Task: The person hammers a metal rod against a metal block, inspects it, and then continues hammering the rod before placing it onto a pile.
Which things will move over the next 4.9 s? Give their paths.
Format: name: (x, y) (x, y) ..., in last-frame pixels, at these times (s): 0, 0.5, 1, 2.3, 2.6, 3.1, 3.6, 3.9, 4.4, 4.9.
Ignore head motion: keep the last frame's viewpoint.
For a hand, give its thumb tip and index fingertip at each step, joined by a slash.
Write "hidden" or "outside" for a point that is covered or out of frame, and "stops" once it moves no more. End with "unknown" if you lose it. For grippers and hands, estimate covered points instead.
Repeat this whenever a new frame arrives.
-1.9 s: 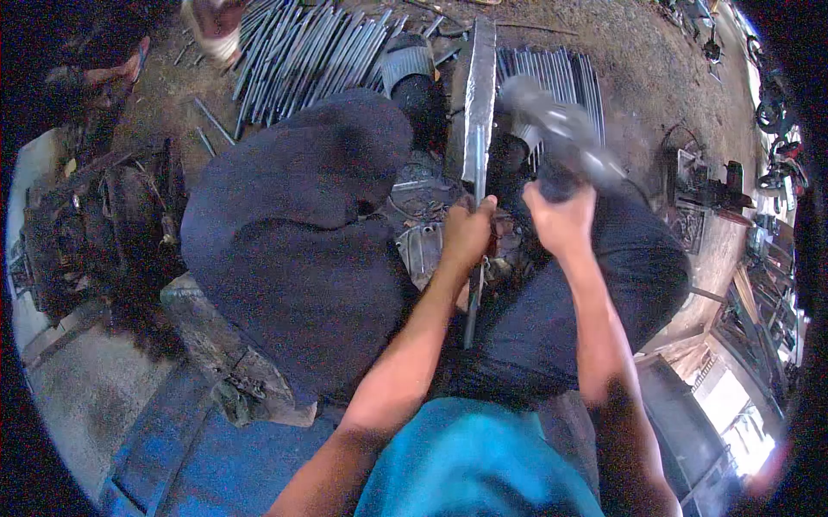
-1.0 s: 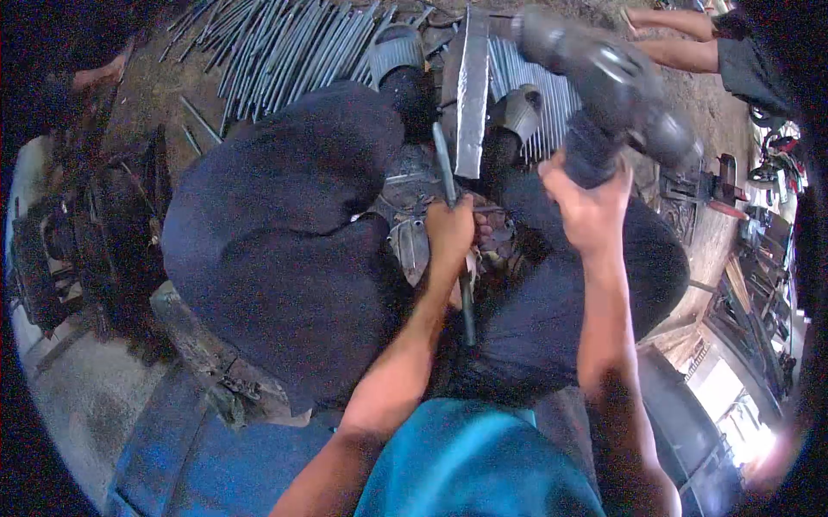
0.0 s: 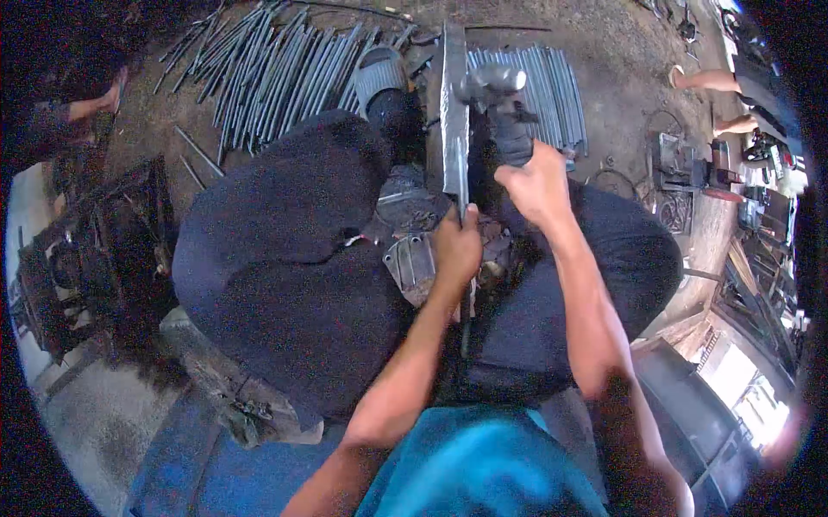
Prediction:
ball-peen hammer with black handle: (506, 114) (484, 135) (552, 125) (566, 136) (546, 122) (550, 136) (573, 152) (563, 164) (542, 157) (526, 126)
metal rod: (463, 213) (475, 218) (532, 234) (566, 208) (578, 195) (476, 255) (506, 259) (490, 280) (464, 228) (449, 190)
left hand: (470, 201)/(465, 210) (482, 214)/(477, 235) (533, 280)/(530, 281) (554, 273)/(532, 276) (564, 265)/(540, 256) (507, 266)/(520, 251) (473, 320)/(505, 300) (477, 234)/(491, 239) (460, 248)/(452, 238) (463, 185)/(454, 198)
right hand: (509, 164)/(517, 162) (505, 180)/(513, 174) (547, 181)/(555, 171) (528, 201)/(526, 204) (507, 180)/(504, 185) (514, 171)/(510, 175) (542, 155)/(537, 175) (528, 171)/(522, 187) (513, 163)/(505, 172) (510, 180)/(510, 177)

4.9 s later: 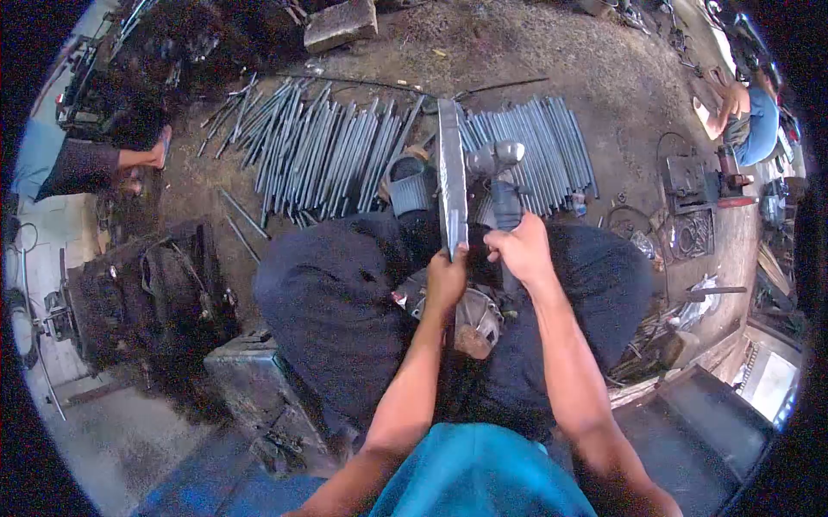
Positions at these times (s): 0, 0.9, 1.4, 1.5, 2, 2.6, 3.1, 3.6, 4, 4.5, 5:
ball-peen hammer with black handle: (502, 187) (469, 201) (478, 187) (504, 173) (495, 180) (536, 182) (538, 154) (512, 169) (472, 191) stops
left hand: (462, 243)/(459, 255) (462, 257)/(456, 270) (467, 256)/(461, 271) (468, 254)/(462, 269) (464, 258)/(465, 269) (451, 247)/(463, 271) (454, 251)/(461, 272) (460, 254)/(463, 275) (458, 247)/(459, 261) stops
right hand: (492, 236)/(493, 233) (472, 242)/(479, 229) (477, 239)/(482, 227) (477, 232)/(483, 224) (476, 234)/(481, 229) (489, 230)/(492, 230) (495, 207)/(498, 218) (478, 222)/(482, 224) (472, 235)/(481, 218) (472, 239)/(479, 224) (472, 235)/(482, 218)

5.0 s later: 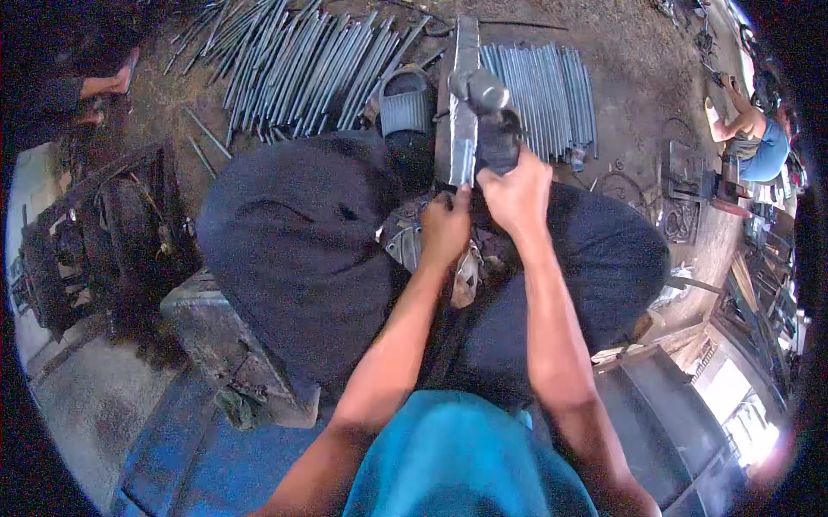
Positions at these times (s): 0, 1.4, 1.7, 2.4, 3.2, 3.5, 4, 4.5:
ball-peen hammer with black handle: (490, 119) (499, 152) (638, 116) (521, 162) (571, 83) (508, 148) (574, 113) (569, 97)
right hand: (490, 172)/(503, 153) (499, 179)/(507, 169) (550, 159)/(553, 159) (505, 193)/(516, 179) (541, 136)/(557, 114) (523, 180)/(533, 162) (558, 164)/(566, 122) (562, 142)/(566, 99)

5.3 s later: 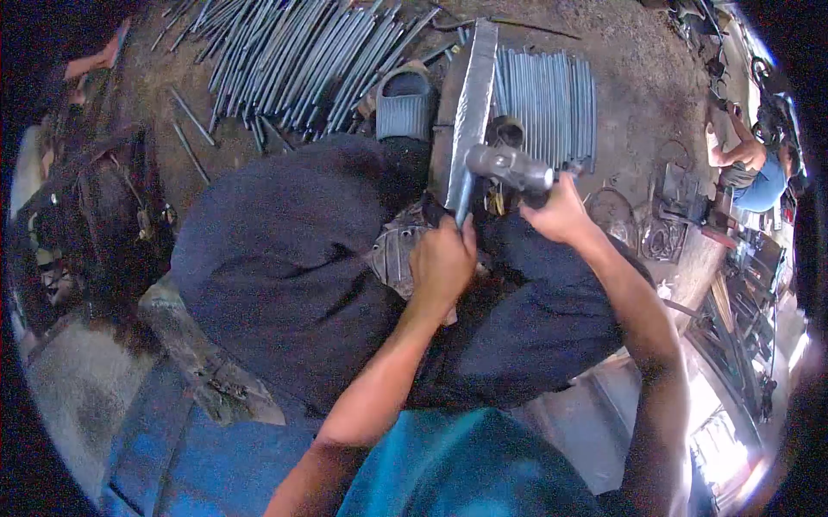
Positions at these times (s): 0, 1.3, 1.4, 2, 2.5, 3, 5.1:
ball-peen hammer with black handle: (525, 178) (532, 159) (595, 165) (531, 176) (519, 171) (518, 172) (530, 170)
left hand: (470, 221)/(453, 237) (473, 223)/(461, 238) (470, 222)/(460, 238) (465, 223)/(454, 236) (467, 223)/(457, 236) (465, 222)/(456, 233) (472, 218)/(460, 218)
right hand: (520, 211)/(530, 184) (530, 188)/(541, 162) (536, 196)/(542, 172) (542, 189)/(535, 176) (518, 196)/(526, 172) (551, 182)/(542, 161) (537, 187)/(535, 164)

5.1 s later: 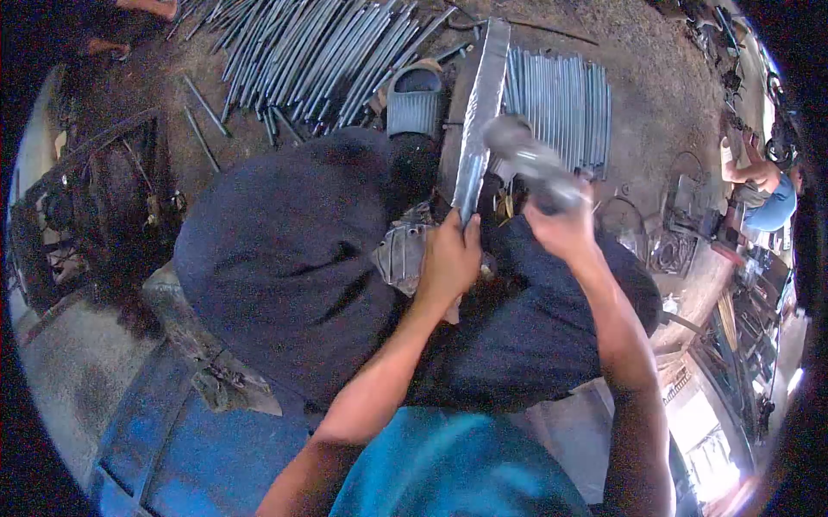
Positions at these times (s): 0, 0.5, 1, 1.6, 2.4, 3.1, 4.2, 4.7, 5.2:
ball-peen hammer with black handle: (538, 173) (565, 184) (623, 186) (520, 180) (645, 160) (520, 168) (514, 176) (529, 168) (511, 173)
left hand: (477, 219)/(465, 219) (479, 219)/(467, 218) (478, 222)/(466, 215) (479, 222)/(467, 216) (478, 221)/(463, 239) (479, 217)/(469, 239) (471, 220)/(468, 231) (478, 220)/(470, 222) (472, 216)/(466, 223)
right hand: (544, 191)/(544, 168) (537, 210)/(540, 188) (542, 194)/(543, 172) (530, 198)/(538, 178) (565, 176)/(572, 156) (531, 195)/(540, 172) (529, 196)/(535, 172) (526, 193)/(543, 178) (520, 197)/(524, 171)

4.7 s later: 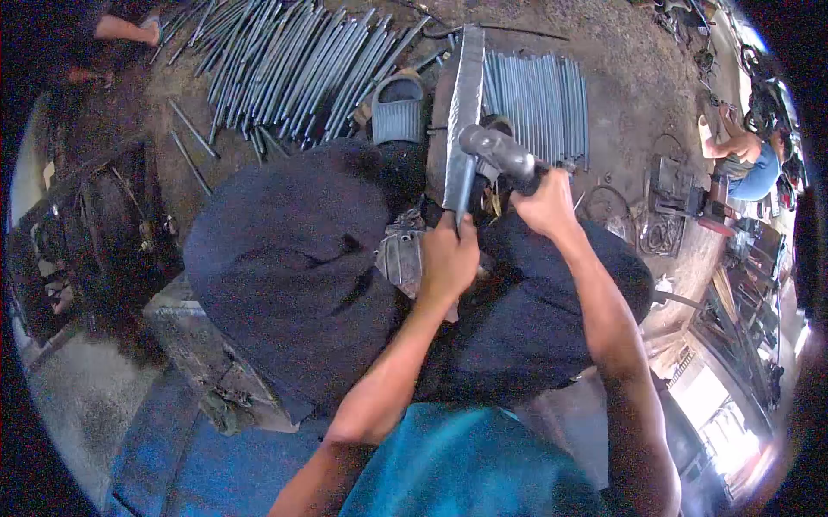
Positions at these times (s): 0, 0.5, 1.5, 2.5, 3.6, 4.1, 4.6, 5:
ball-peen hammer with black handle: (512, 163) (495, 169) (747, 140) (534, 109) (544, 162) (734, 145) hidden (520, 122)
metal rod: (462, 207) (457, 206) (458, 205) (455, 204) (456, 197) (451, 201) (452, 193) (455, 196)
left hand: (468, 215)/(461, 219) (463, 212)/(458, 221) (462, 214)/(454, 225) (460, 213)/(454, 218) (454, 207)/(458, 237) (448, 200)/(459, 237) (444, 198)/(456, 241) (447, 191)/(457, 229)
right hand: (511, 186)/(526, 170) (506, 190)/(508, 165) (681, 119)/(691, 105) (541, 145)/(553, 128) (552, 181)/(564, 168) (702, 110)/(699, 98) (702, 71)/(706, 75) (533, 160)/(545, 140)

